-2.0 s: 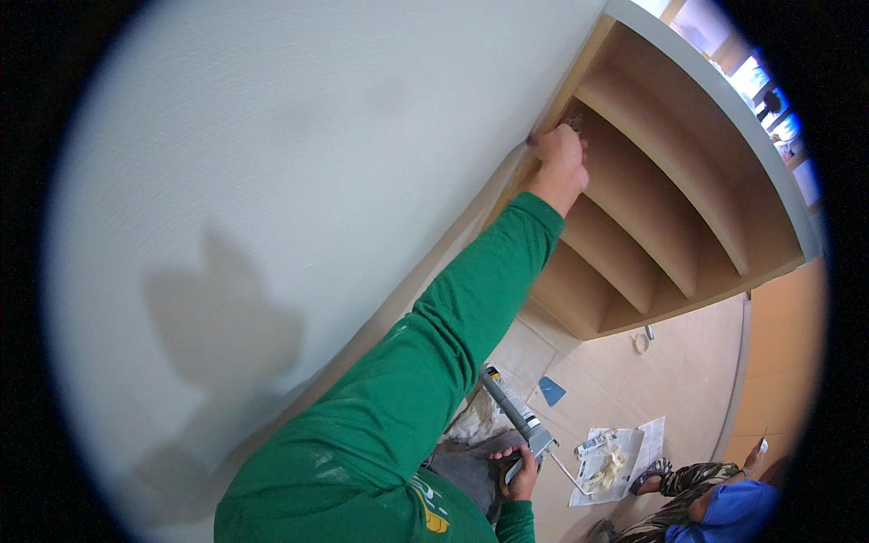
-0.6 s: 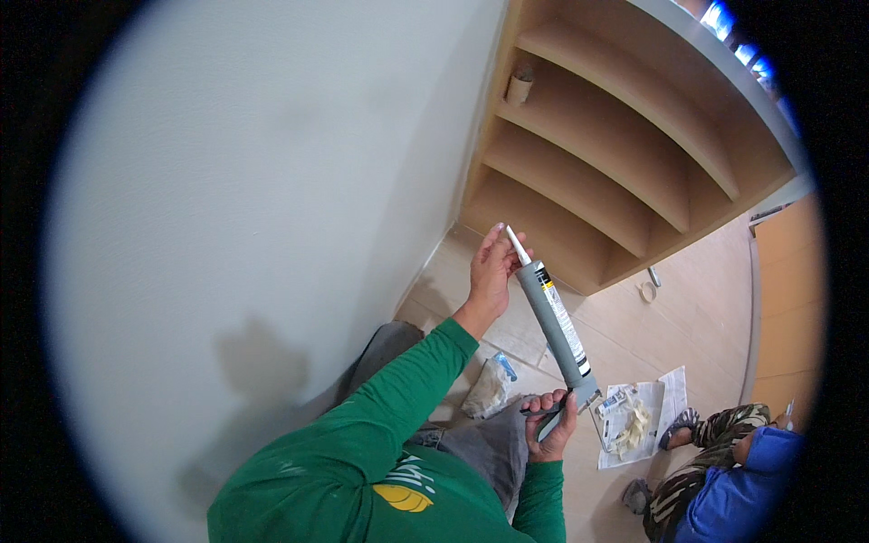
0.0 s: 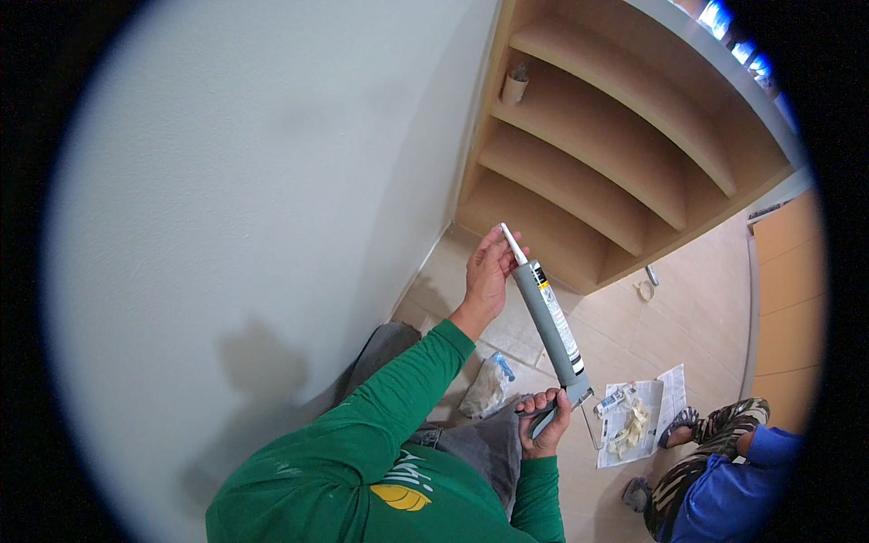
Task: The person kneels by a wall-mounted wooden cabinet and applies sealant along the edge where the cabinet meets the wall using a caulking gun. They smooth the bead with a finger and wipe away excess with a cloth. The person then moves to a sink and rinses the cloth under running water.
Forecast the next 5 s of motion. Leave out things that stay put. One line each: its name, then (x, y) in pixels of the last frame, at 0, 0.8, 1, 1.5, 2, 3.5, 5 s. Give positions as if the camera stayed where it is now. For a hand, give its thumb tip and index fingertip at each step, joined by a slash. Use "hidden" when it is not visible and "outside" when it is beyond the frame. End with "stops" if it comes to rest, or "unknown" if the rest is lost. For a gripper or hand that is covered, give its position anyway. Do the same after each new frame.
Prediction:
grey caulking gun with sealant tube: (553, 330) (561, 344) (552, 346) (548, 347) (543, 354) (537, 359) (534, 359)
left hand: (499, 239)/(502, 227) (473, 146)/(475, 141) (488, 131)/(484, 118) (490, 120)/(489, 113) (517, 95)/(515, 90) (550, 75)/(546, 77) (508, 125)/(510, 123)
right hand: (566, 392)/(551, 398) (572, 398)/(559, 401) (564, 401)/(550, 405) (561, 403)/(548, 406) (554, 406)/(545, 409) (555, 405)/(544, 408) (551, 409)/(537, 410)

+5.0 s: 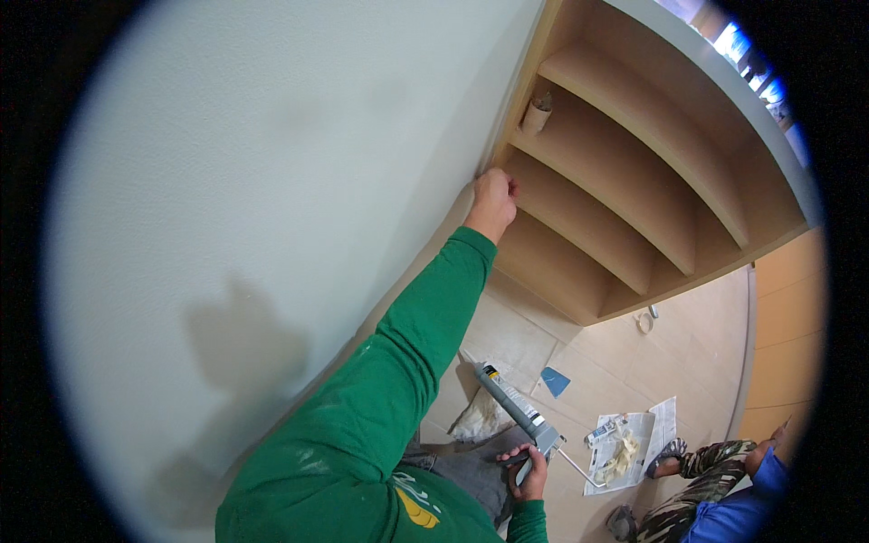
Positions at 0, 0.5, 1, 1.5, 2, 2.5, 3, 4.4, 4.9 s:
grey caulking gun with sealant tube: (517, 406) (522, 409) (527, 407) (562, 443) (560, 450) (562, 413) stops
white wiping cloth: (486, 414) (486, 414) (486, 414) (474, 393) (469, 383) (480, 372) (484, 345) (444, 178) (444, 172)
left hand: (498, 173)/(499, 171) (550, 96)/(549, 91) (609, 276)/(574, 203) (460, 417)/(480, 394) (460, 382)/(476, 374) (484, 350)/(496, 343) (473, 371)/(491, 351) (401, 362)/(398, 337) (396, 361)/(396, 342)
right hand: (533, 448)/(521, 448) (537, 445)/(525, 446) (539, 445)/(528, 445) (549, 478)/(543, 471) (537, 474)/(530, 466) (531, 433)/(529, 421) (502, 344)/(511, 330) (460, 170)/(471, 168) (458, 160)/(469, 157)

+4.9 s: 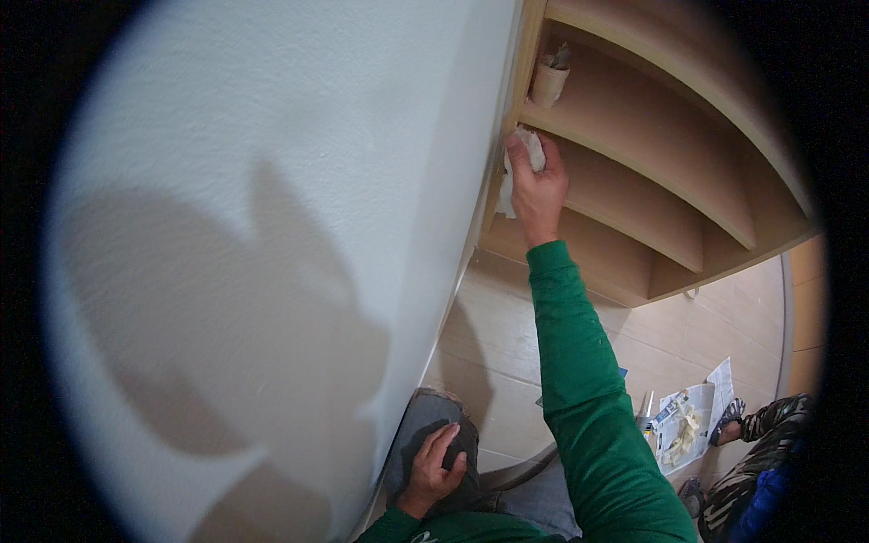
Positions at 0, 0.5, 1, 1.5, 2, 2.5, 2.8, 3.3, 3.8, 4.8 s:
white wiping cloth: (523, 163) (536, 133) (526, 162) (531, 134) (537, 120) (535, 132) (526, 161) (525, 134) (530, 156) (531, 151)
right hand: (518, 139)/(526, 134) (524, 116)/(535, 111) (514, 143)/(524, 139) (517, 125)/(527, 125) (519, 114)/(530, 116) (518, 124)/(530, 124) (508, 144)/(520, 144) (507, 137)/(518, 134) (513, 149)/(522, 147) (515, 138)/(528, 137)

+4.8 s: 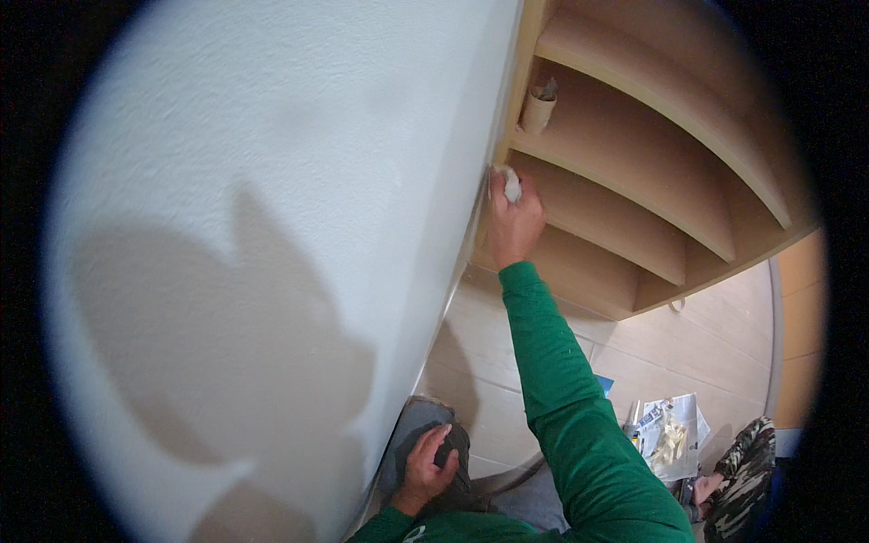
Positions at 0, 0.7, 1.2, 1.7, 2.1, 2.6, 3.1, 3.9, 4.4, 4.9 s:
white wiping cloth: (506, 186) (512, 151) (516, 135) (526, 104) (540, 106) (560, 75) (568, 85) (545, 155) (552, 129) (556, 114)
left hand: (455, 453)/(447, 428) (453, 457)/(445, 432) (452, 454)/(444, 429) (458, 452)/(449, 429) (462, 452)/(454, 428) (465, 450)/(456, 426) (469, 450)/(461, 426) stops
right hand: (500, 173)/(512, 170) (502, 134)/(519, 132) (507, 110)/(520, 112) (519, 82)/(529, 87) (529, 84)/(542, 90) (542, 66)/(556, 76) (551, 69)/(560, 76) (541, 134)/(549, 136) (539, 119)/(552, 119) (544, 105)/(556, 106)

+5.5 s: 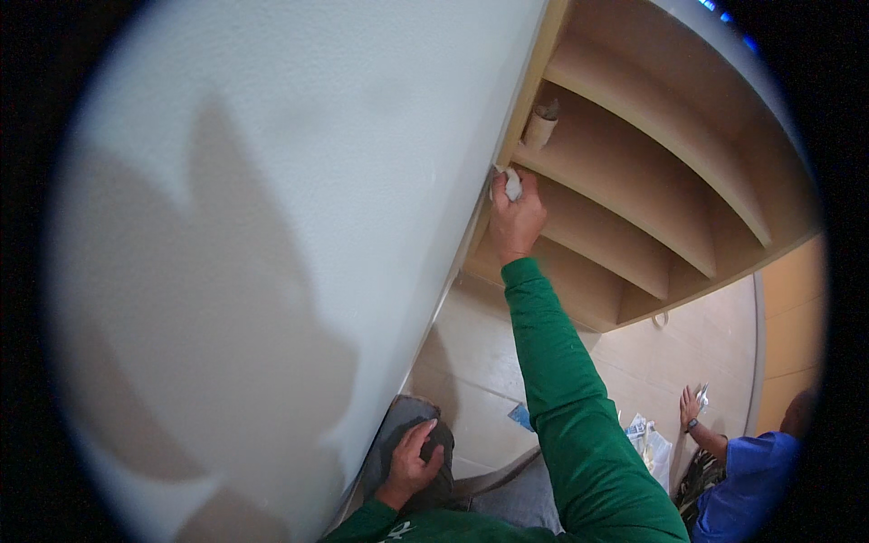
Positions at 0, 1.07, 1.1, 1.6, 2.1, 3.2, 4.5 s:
white wiping cloth: (506, 185) (529, 156) (527, 160) (493, 214) (489, 417) (503, 421) (585, 432)
left hand: (441, 448)/(433, 422) (446, 452)/(437, 424) (446, 452)/(437, 425) (445, 454)/(436, 425) (432, 448)/(425, 419) (451, 442)/(457, 413) unknown
right hand: (501, 167)/(513, 167) (523, 141)/(532, 142) (522, 144)/(530, 144) (488, 206)/(498, 201) (496, 393)/(496, 391) (517, 404)/(515, 397) (600, 419)/(588, 415)

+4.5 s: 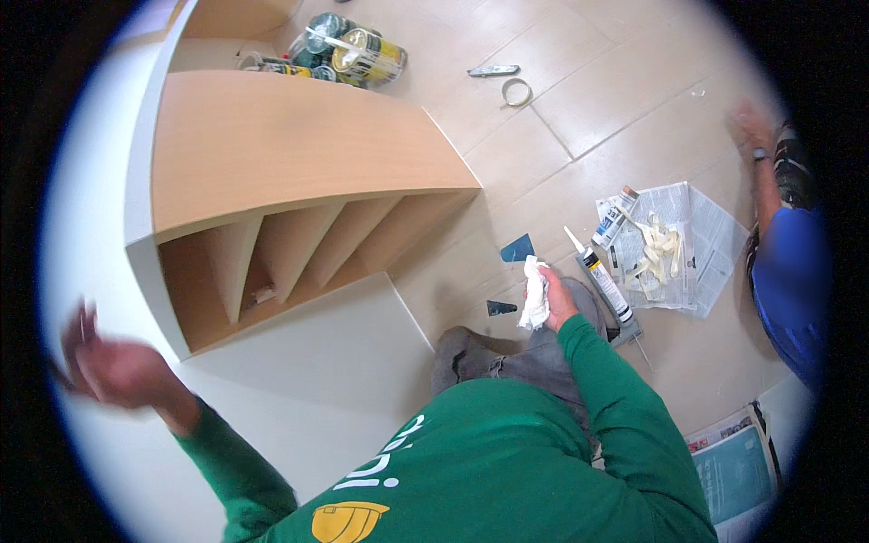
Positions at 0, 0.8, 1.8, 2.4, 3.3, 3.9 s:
white wiping cloth: (534, 293) (546, 323) (817, 243) hidden hidden hidden
left hand: (108, 337)/(78, 307) (150, 256)/(127, 194) (197, 287)/(193, 196) (214, 312)/(241, 213) unknown
right hand: (540, 269)/(528, 275) (543, 294)/(533, 307) unknown

